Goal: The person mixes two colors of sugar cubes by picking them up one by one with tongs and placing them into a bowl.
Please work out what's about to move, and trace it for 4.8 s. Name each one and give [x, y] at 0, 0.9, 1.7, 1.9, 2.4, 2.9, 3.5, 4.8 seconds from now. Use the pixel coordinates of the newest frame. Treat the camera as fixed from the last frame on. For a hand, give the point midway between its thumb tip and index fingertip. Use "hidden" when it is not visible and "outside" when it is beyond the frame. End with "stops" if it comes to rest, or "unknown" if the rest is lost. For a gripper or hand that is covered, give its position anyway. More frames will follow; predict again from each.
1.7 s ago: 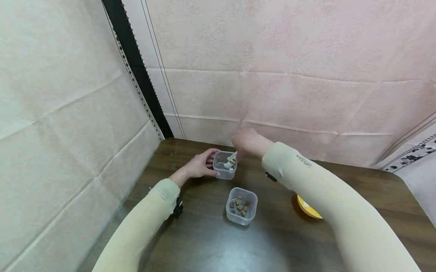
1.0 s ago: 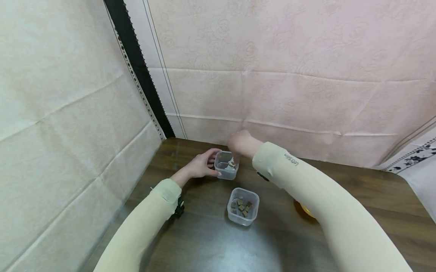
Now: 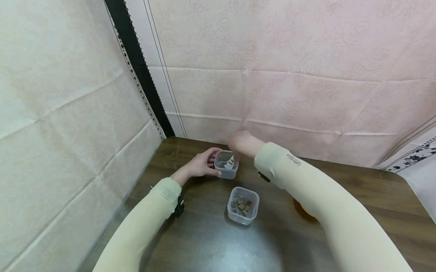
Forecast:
white patterned tongs: [232, 160] [239, 156] [260, 157] [267, 159] [285, 163] [300, 169] [318, 179] [323, 191]
white sugar cube: [228, 165] [230, 160] [248, 160] [254, 161] [271, 164] [285, 169] [302, 179] [308, 191]
right hand: [237, 157] [250, 157] [270, 161] [277, 163] [300, 168] [317, 174] [332, 187] [332, 199]

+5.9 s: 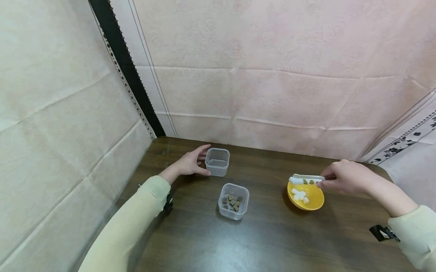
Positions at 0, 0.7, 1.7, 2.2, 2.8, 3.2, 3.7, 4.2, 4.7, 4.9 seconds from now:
white patterned tongs: [308, 179] [288, 178] [265, 183] [259, 185] [257, 187] [252, 188] [245, 190] [239, 191] [236, 194] [236, 194]
left hand: [209, 158] [205, 158] [220, 188] [223, 194] [226, 196] stops
right hand: [320, 187] [297, 185] [277, 189] [270, 192] [269, 193] [264, 192] [255, 193] [250, 192] [246, 194] [245, 194]

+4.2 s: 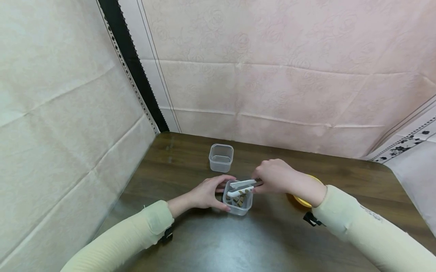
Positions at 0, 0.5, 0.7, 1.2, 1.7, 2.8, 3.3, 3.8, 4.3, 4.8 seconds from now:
white patterned tongs: [244, 187] [241, 191] [240, 191] [240, 191] [240, 192] [236, 195] [235, 195] [239, 191] [247, 189] [256, 186]
brown sugar cube: hidden hidden hidden hidden hidden hidden hidden hidden [235, 191] [242, 186]
right hand: [254, 189] [250, 191] [249, 191] [248, 191] [248, 191] [242, 191] [240, 191] [249, 191] [259, 190] [273, 189]

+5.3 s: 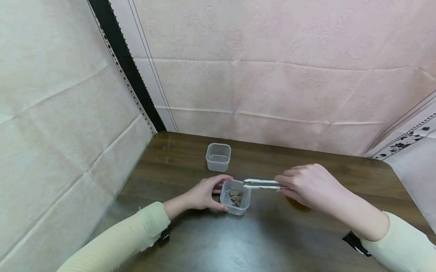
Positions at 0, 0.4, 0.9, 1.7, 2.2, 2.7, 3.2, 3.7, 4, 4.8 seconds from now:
white patterned tongs: [264, 184] [277, 183] [298, 180] [318, 184] [314, 189] [313, 189] [309, 178] [288, 180] [276, 183] [249, 189]
brown sugar cube: [247, 184] [261, 181] [281, 179] [302, 182] [298, 187] [295, 190] [295, 190] hidden hidden hidden
right hand: [282, 189] [292, 186] [314, 188] [332, 194] [325, 196] [325, 197] [320, 187] [299, 188] [289, 192] [263, 195]

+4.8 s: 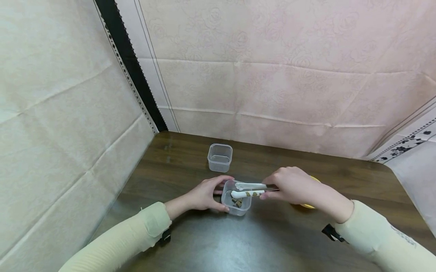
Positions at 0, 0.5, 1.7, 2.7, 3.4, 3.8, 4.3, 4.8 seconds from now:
white patterned tongs: [251, 190] [247, 191] [237, 192] [241, 191] [249, 187] [258, 185] [271, 182] [292, 182]
right hand: [265, 197] [258, 196] [245, 191] [251, 193] [263, 192] [273, 191] [287, 189] [309, 191]

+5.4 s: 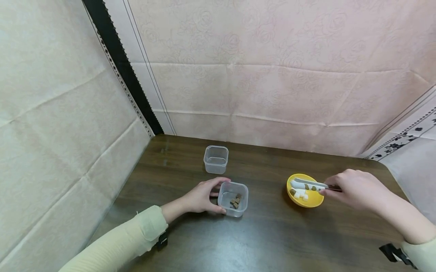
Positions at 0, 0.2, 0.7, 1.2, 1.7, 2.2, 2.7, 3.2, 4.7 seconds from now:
white patterned tongs: [311, 185] [312, 188] [311, 194] [311, 193] [308, 184] [283, 186] [263, 188] [248, 193] [236, 197]
right hand: [321, 195] [322, 197] [322, 202] [324, 201] [317, 194] [295, 194] [277, 194] [261, 197] [244, 196]

